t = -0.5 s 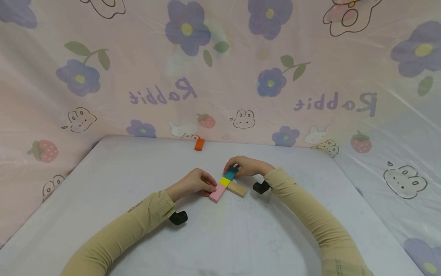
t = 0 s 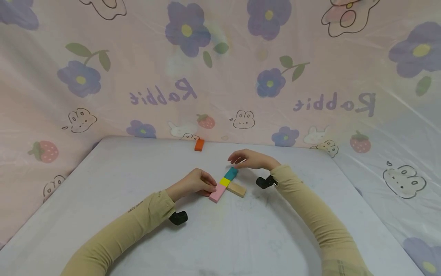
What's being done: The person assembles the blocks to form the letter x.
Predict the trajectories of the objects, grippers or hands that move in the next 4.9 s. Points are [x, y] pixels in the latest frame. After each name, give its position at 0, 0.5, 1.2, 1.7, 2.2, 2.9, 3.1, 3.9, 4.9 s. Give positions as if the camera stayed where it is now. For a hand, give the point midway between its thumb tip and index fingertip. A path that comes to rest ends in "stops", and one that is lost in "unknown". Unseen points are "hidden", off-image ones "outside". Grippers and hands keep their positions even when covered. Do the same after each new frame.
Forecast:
left hand: [218, 189] [218, 189] [217, 186] [209, 163] [201, 150] [199, 144] stops

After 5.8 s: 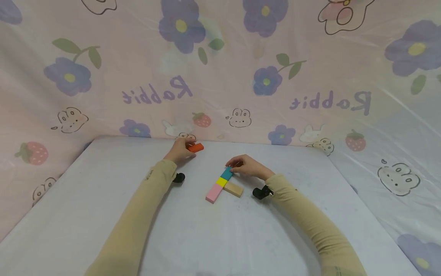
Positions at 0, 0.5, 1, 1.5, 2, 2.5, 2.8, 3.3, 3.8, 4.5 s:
orange rectangular block: [196, 148] [196, 148] [196, 150] [198, 154] [203, 162] [206, 169] [208, 172] [209, 176] stops
left hand: [196, 148] [197, 149] [197, 151] [199, 156] [204, 162] [206, 169] [209, 173] [210, 177] stops

